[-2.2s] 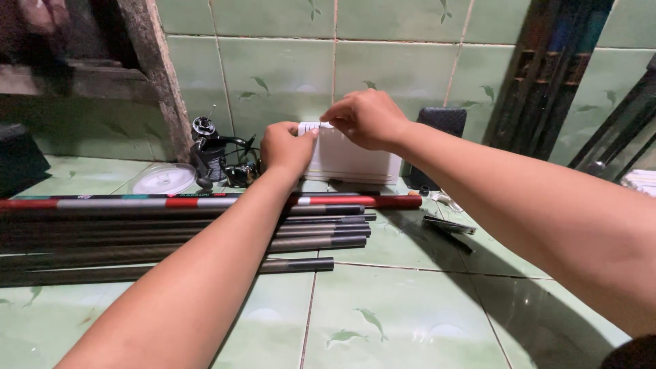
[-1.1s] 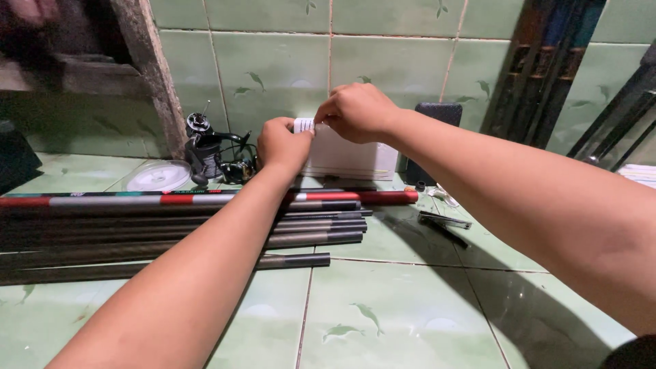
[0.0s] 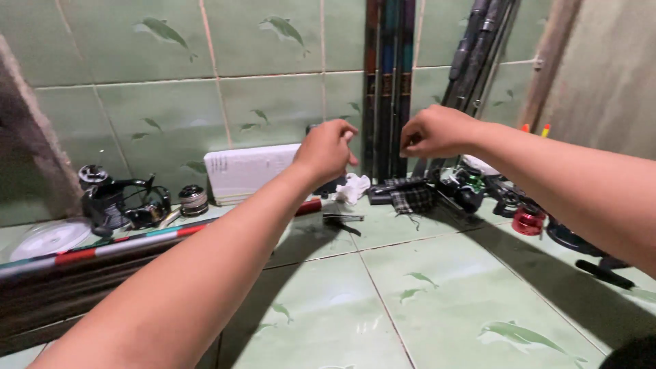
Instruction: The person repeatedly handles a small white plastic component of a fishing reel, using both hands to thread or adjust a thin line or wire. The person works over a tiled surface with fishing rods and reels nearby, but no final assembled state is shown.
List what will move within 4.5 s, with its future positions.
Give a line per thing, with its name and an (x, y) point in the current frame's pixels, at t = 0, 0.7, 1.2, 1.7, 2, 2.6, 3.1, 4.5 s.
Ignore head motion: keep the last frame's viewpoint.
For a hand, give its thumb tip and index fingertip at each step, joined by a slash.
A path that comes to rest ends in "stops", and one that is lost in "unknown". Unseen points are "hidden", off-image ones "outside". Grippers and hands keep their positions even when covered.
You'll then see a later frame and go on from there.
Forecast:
small metal fishing hook: hidden hidden hidden (340, 160) (300, 158) (229, 139) (223, 149) (221, 149)
left hand: (348, 140)/(358, 140) (472, 223)/(472, 221) (444, 204)/(441, 205) (336, 166)/(336, 159) (294, 165)/(295, 162) (207, 163)/(209, 144) (221, 165)/(212, 155) (221, 163)/(201, 147)
right hand: (403, 156)/(407, 151) (487, 225)/(482, 217) (457, 193)/(464, 195) (360, 161)/(357, 153) (306, 169)/(302, 158) (235, 140)/(227, 137) (226, 145)/(220, 141) (223, 151)/(217, 145)

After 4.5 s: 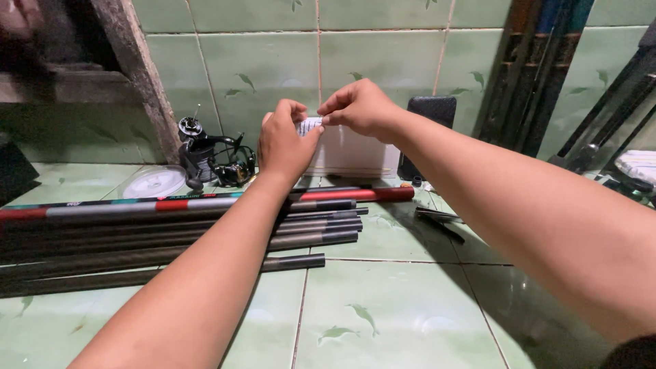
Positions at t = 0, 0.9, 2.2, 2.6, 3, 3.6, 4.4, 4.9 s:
right hand: (323, 121)/(318, 115) (325, 122)/(319, 114) (323, 126)/(318, 114) (324, 123)/(318, 114) (333, 118)/(321, 118) (336, 115)/(323, 119) (322, 113)/(321, 118) (322, 115)/(319, 118)

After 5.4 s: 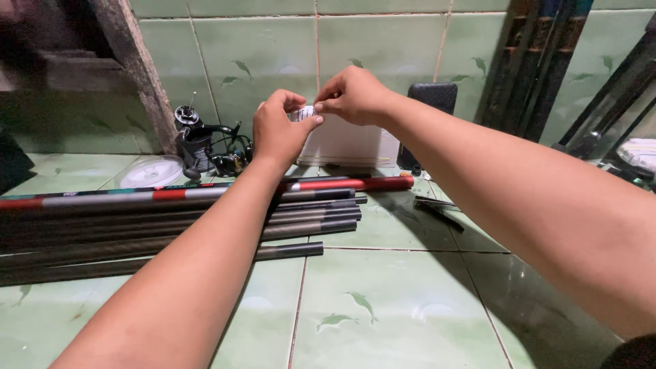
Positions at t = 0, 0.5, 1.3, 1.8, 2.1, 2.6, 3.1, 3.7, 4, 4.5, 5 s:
small metal fishing hook: (315, 109) (318, 109) (319, 114) (320, 114) (321, 117) (321, 122) (322, 128) stops
small metal fishing hook: hidden hidden hidden hidden hidden hidden hidden hidden hidden (527, 148) (424, 137)
left hand: (317, 123)/(301, 106) (316, 122)/(301, 106) (319, 127)/(303, 110) (318, 126)/(306, 110) (319, 114)/(309, 103) (485, 126)/(485, 125) (614, 241)/(608, 237) (615, 240)/(617, 243) (616, 220)/(608, 223) (511, 145)/(509, 150) (418, 142)/(417, 141)
right hand: (322, 110)/(319, 108) (334, 106)/(323, 108) (333, 111)/(323, 111) (334, 110)/(325, 113) (369, 102)/(357, 102) (567, 139)/(553, 134) outside (644, 245)/(637, 238) (634, 229)/(636, 227) (549, 158)/(547, 148) (432, 136)/(428, 134)

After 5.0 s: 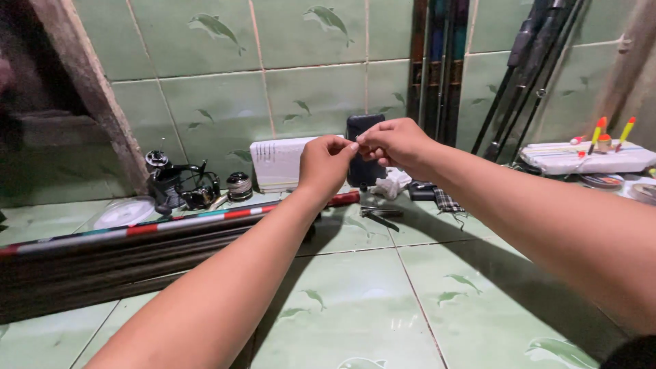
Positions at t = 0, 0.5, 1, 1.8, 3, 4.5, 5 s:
small metal fishing hook: (358, 144) (298, 131) (283, 136) (277, 140) stops
left hand: (354, 148)/(354, 147) (294, 140)/(298, 143) (277, 146)/(279, 149) (274, 150)/(262, 143) (272, 151)/(260, 143) stops
right hand: (362, 142)/(361, 141) (303, 133)/(298, 130) (287, 137)/(285, 134) (280, 139)/(279, 138) (276, 140)/(274, 139) (280, 142)/(276, 142) (281, 142)/(277, 144)

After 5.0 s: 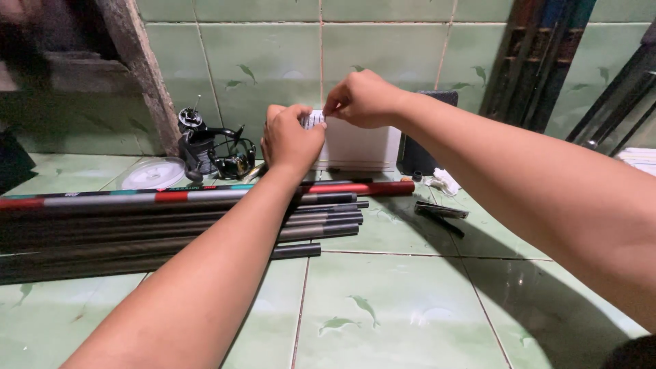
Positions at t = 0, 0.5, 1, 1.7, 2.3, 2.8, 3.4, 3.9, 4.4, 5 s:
small metal fishing hook: (324, 116) hidden hidden (343, 126) (343, 126) (343, 126) hidden hidden hidden hidden
small metal fishing hook: hidden hidden hidden hidden hidden (528, 132) (377, 99) (339, 103) (335, 108) (338, 110)
left hand: (319, 129)/(309, 114) (364, 104)/(367, 100) (566, 172)/(567, 171) (632, 246)/(620, 242) (622, 220)/(602, 230) (516, 134)/(519, 127) (367, 103)/(367, 97) (337, 125)/(329, 105) (336, 124)/(324, 113) (334, 119)/(324, 112)
right hand: (335, 116)/(330, 118) (417, 95)/(413, 95) (627, 173)/(620, 167) (652, 251)/(647, 244) (634, 225)/(647, 228) (533, 138)/(535, 137) (381, 104)/(374, 87) (346, 103)/(337, 96) (339, 110)/(339, 104) (344, 113)/(340, 106)

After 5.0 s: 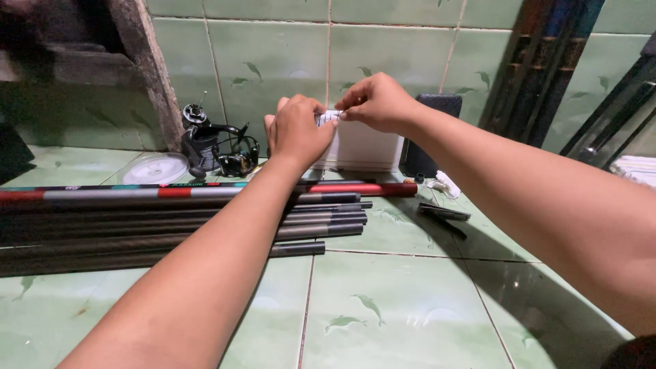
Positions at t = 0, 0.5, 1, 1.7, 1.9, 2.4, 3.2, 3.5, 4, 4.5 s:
small metal fishing hook: (338, 115) (337, 115) (337, 114) (333, 116) (333, 118) (335, 119) hidden hidden (376, 125) (376, 125)
left hand: (334, 125)/(323, 117) (332, 124)/(323, 116) (332, 124)/(324, 117) (332, 127)/(323, 119) (331, 129)/(322, 118) (332, 131)/(321, 118) (423, 100)/(421, 100) (565, 148)/(566, 150) (652, 254)/(643, 246) (642, 245)/(635, 239)
right hand: (344, 118)/(340, 111) (343, 120)/(338, 111) (344, 121)/(338, 110) (346, 123)/(338, 116) (344, 125)/(336, 118) (344, 127)/(339, 119) (477, 111)/(472, 104) (621, 151)/(610, 143) outside outside

